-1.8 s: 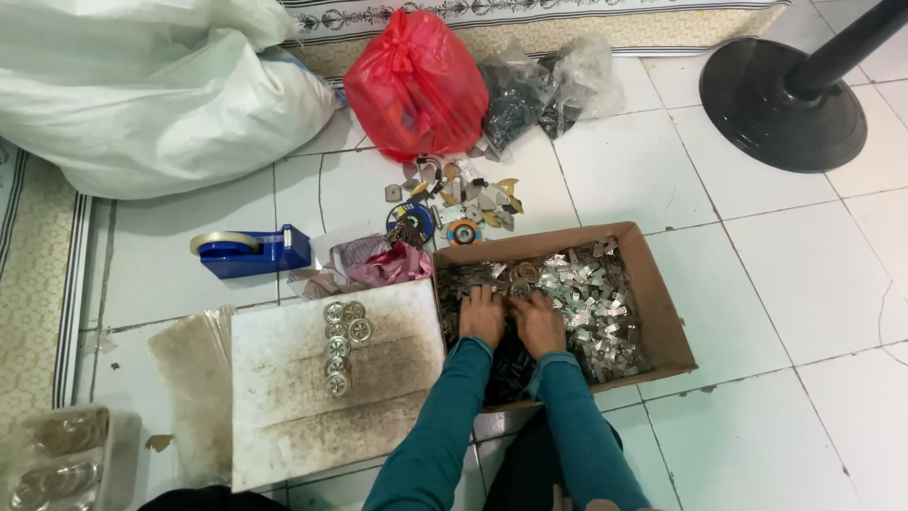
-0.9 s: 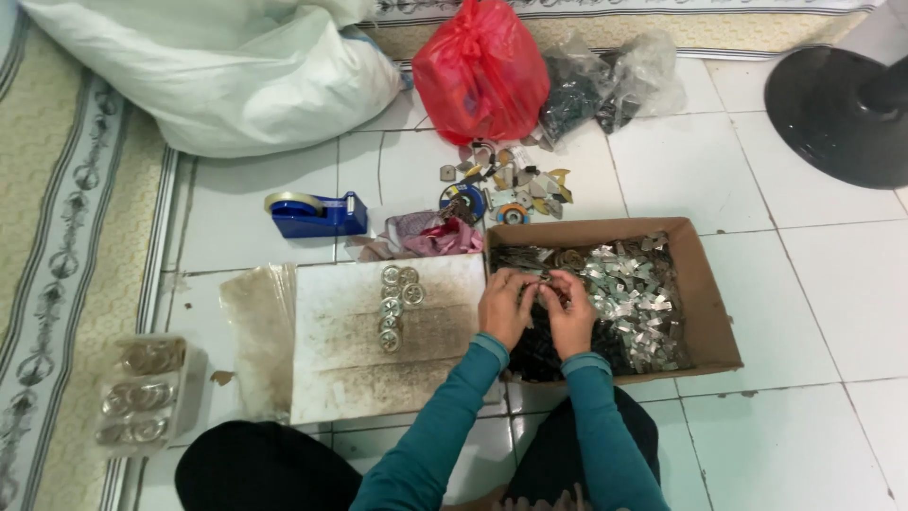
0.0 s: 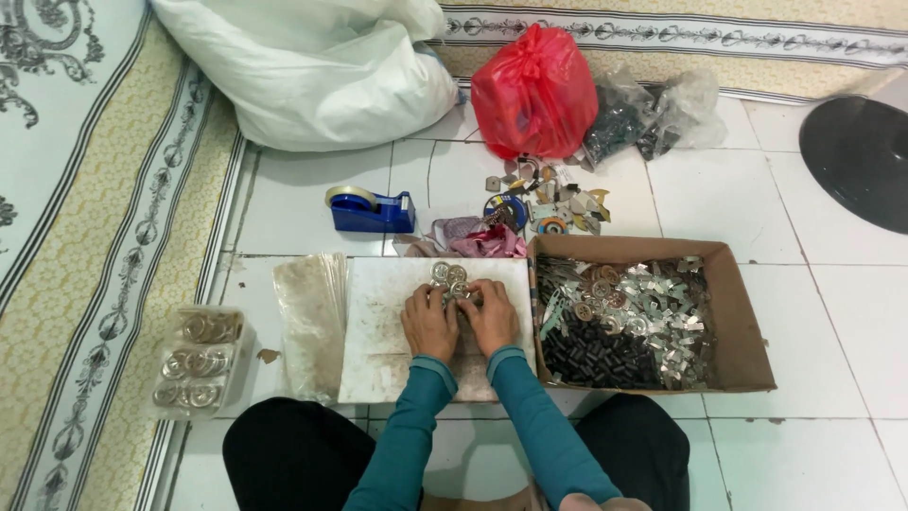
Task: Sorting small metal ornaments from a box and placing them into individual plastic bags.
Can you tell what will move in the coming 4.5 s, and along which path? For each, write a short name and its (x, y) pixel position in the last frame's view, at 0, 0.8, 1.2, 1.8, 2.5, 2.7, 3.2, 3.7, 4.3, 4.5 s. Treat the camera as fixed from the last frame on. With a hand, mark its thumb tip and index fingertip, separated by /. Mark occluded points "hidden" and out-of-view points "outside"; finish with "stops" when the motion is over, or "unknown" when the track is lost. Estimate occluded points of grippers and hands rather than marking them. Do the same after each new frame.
round silver ornament: hidden (584, 315) (589, 306) (592, 297) (596, 293) (572, 295) (458, 315) (459, 320) stops
left hand: (450, 304)/(444, 292) (572, 320)/(573, 308) (582, 311)/(579, 299) (579, 303)/(576, 291) (591, 290)/(593, 282) (566, 296)/(569, 285) (450, 324)/(448, 315) (466, 316)/(463, 302) (575, 314)/(574, 307) (577, 314)/(578, 306)
right hand: (460, 302)/(471, 292) (585, 321)/(589, 309) (594, 312)/(597, 303) (604, 302)/(615, 285) (601, 293)/(606, 287) (576, 295)/(581, 288) (462, 317)/(464, 310) (492, 299)/(495, 292) (619, 305)/(619, 299) (601, 301)/(613, 289)

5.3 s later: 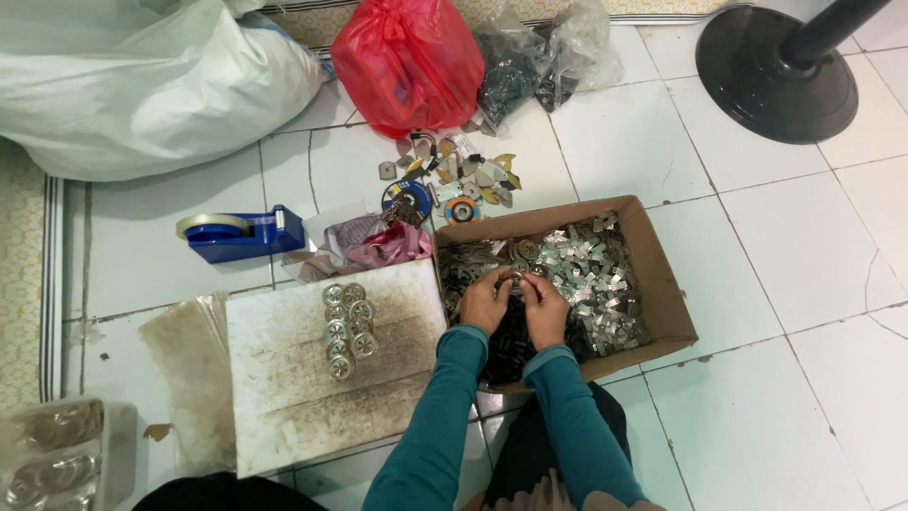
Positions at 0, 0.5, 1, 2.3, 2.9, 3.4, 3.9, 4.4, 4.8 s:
clear plastic bag: (190, 380) (190, 380) (190, 380) (205, 388) (151, 426) (265, 370) (338, 486) (350, 399) (323, 434)
round silver ornament: (515, 282) (403, 338) (361, 362) (366, 370) stops
left hand: (509, 279)/(508, 267) (403, 350)/(394, 334) (361, 371)/(344, 357) (211, 421)/(209, 420) (179, 407)/(187, 402) (270, 402)/(276, 403) (259, 457)/(249, 417) (335, 438)/(338, 432) (311, 414)/(318, 420)
right hand: (524, 281)/(524, 275) (413, 337)/(413, 325) (367, 358)/(370, 345) (236, 463)/(234, 459) (220, 453)/(214, 444) (306, 435)/(311, 435) (335, 497)/(333, 490) (321, 358)/(323, 345) (329, 462)/(321, 441)

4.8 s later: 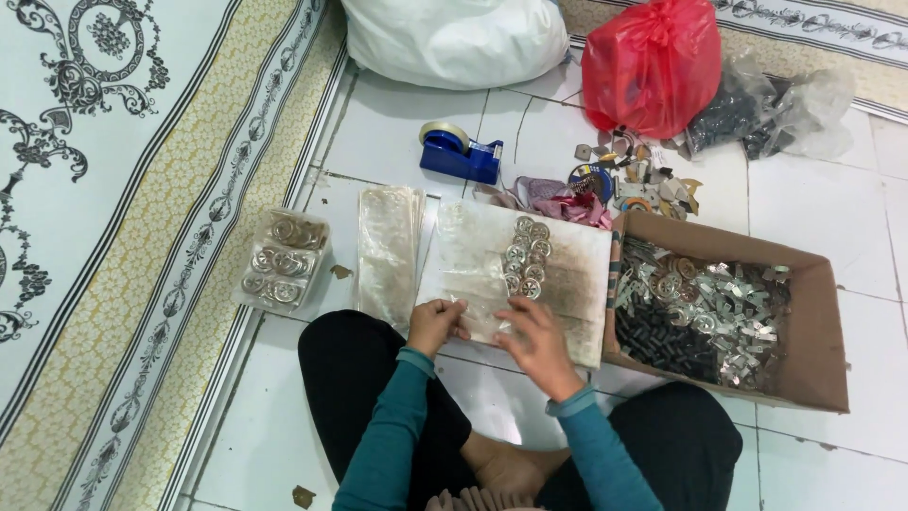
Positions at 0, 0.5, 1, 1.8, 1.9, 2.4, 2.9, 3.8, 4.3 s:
clear plastic bag: (480, 321) (475, 329) (482, 344) (505, 308) (507, 303) (526, 284) (524, 281) (522, 266) (510, 261)
round silver ornament: (531, 288) (531, 288) (531, 288) (533, 281) (534, 281) (571, 270) (548, 266) hidden hidden
left hand: (467, 305)/(465, 314) (467, 306)/(467, 320) (475, 346)/(469, 305) (479, 310)/(506, 264) (483, 299)/(514, 253) (513, 264)/(532, 228) (524, 239)/(532, 227) (505, 225)/(509, 217) (495, 217)/(498, 213)
right hand: (495, 336)/(497, 317) (485, 335)/(483, 336) (497, 343)/(491, 346) (528, 278)/(544, 258) (529, 277)/(544, 261) (576, 264)/(592, 252) (538, 275)/(545, 260) (512, 281)/(528, 263) (502, 279)/(517, 257)

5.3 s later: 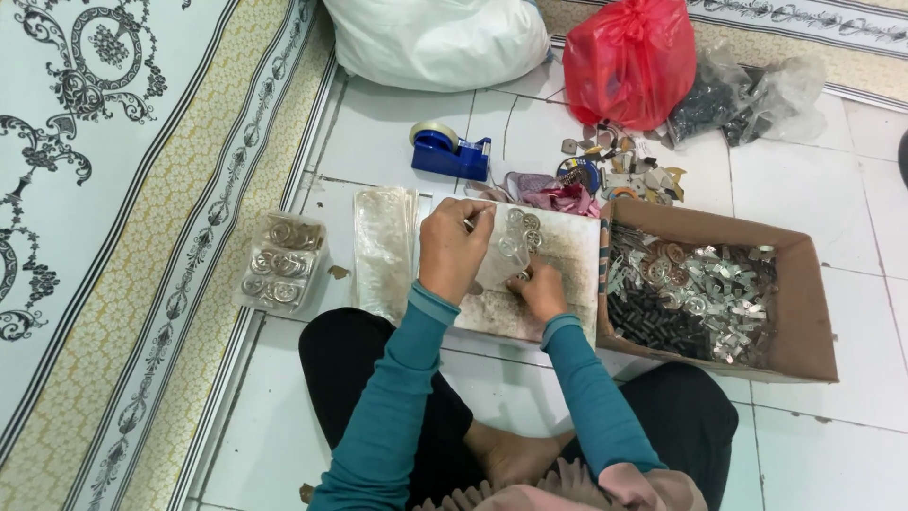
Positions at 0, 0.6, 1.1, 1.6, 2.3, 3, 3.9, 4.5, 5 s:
clear plastic bag: (499, 255) (498, 253) (474, 256) (475, 250) (481, 248) (490, 242) stops
round silver ornament: (521, 275) (538, 244) (490, 233) hidden hidden hidden hidden hidden hidden
round silver ornament: hidden hidden hidden hidden hidden hidden hidden (517, 239) (518, 213)
left hand: (485, 210)/(486, 208) (487, 210)/(487, 208) (481, 207)/(482, 205) (464, 204)/(466, 203) (460, 205)/(464, 203) (474, 203)/(476, 202) (465, 197)/(470, 193) (465, 204)/(468, 203) (472, 201)/(474, 200)
right hand: (507, 281)/(518, 261) (531, 244)/(545, 230) (487, 242)/(488, 175) (492, 224)/(478, 162) (527, 237)/(541, 215) (538, 239)/(549, 229) (540, 199)/(538, 190) (506, 251)/(512, 238) (505, 219)/(524, 204)

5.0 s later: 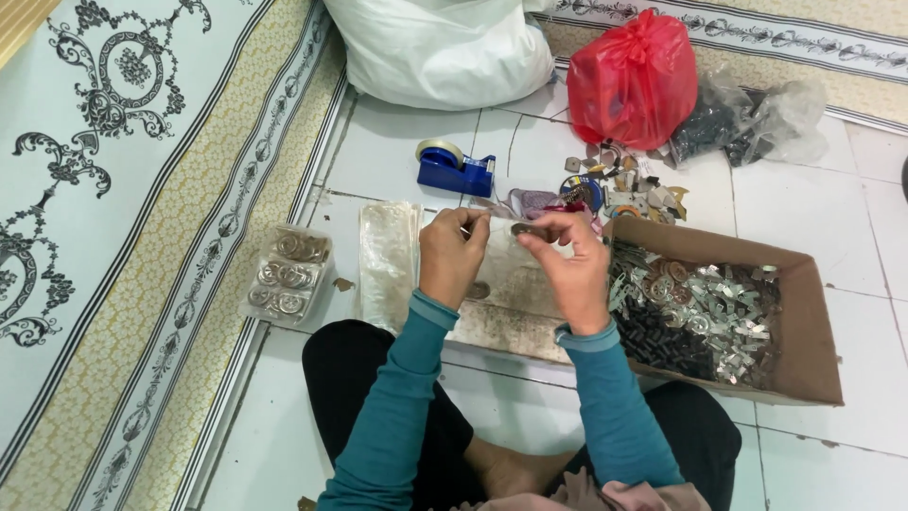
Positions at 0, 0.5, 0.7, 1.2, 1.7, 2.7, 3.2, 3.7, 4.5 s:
clear plastic bag: (498, 258) (477, 257) (485, 255) (490, 259) (491, 258) (498, 256) (488, 262) (490, 253) (532, 235)
round silver ornament: (520, 234) (520, 234) (520, 234) (520, 234) (531, 241) (547, 225) hidden hidden hidden
left hand: (482, 218)/(484, 217) (464, 217)/(467, 215) (471, 218)/(474, 216) (469, 219)/(472, 216) (472, 217)/(475, 214) (481, 218)/(483, 217) (484, 216)/(486, 216) (484, 208)/(481, 198) (490, 302)/(489, 295)
right hand: (515, 236)/(533, 222) (483, 236)/(478, 227) (501, 224)/(496, 214) (529, 236)/(535, 219) (520, 250)/(525, 234) (551, 227)/(558, 215) (496, 243)/(496, 228) (510, 237)/(508, 231) (588, 188)/(588, 177)

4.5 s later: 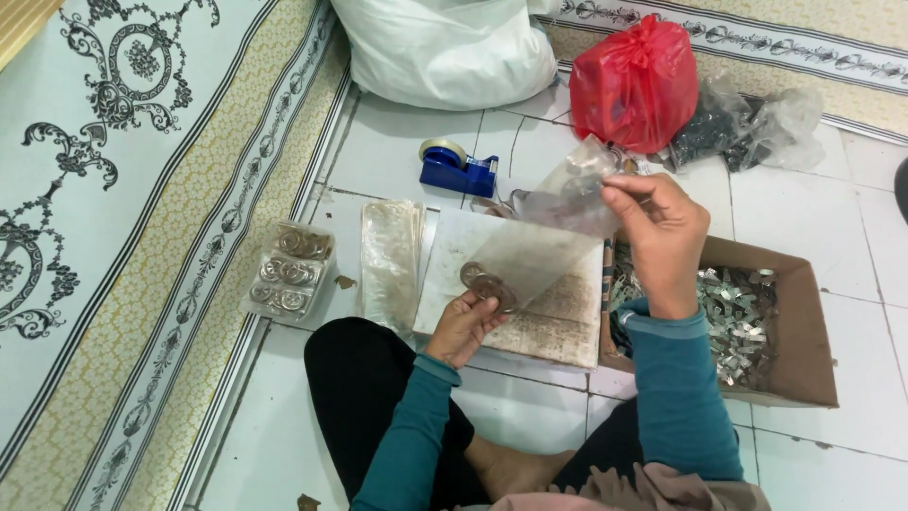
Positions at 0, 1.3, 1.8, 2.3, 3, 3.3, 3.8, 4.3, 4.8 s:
clear plastic bag: (542, 234) (511, 324) (502, 323) (505, 317) (516, 319) (514, 313) (512, 306) (513, 315) (513, 305)
left hand: (496, 301)/(495, 295) (490, 257)/(489, 236) (470, 267)/(478, 254) (469, 272)/(479, 259) (510, 333)/(519, 304) (491, 382)/(508, 336) (495, 349)/(505, 337) (493, 361)/(505, 350) (494, 328)/(496, 322)
right hand: (603, 188)/(604, 177) (520, 411)/(515, 421) (502, 293)/(505, 275) (508, 279)/(513, 262) (524, 341)/(526, 304) (530, 391)/(533, 328) (553, 365)/(526, 332) (538, 355)/(531, 347) (539, 329)/(548, 322)

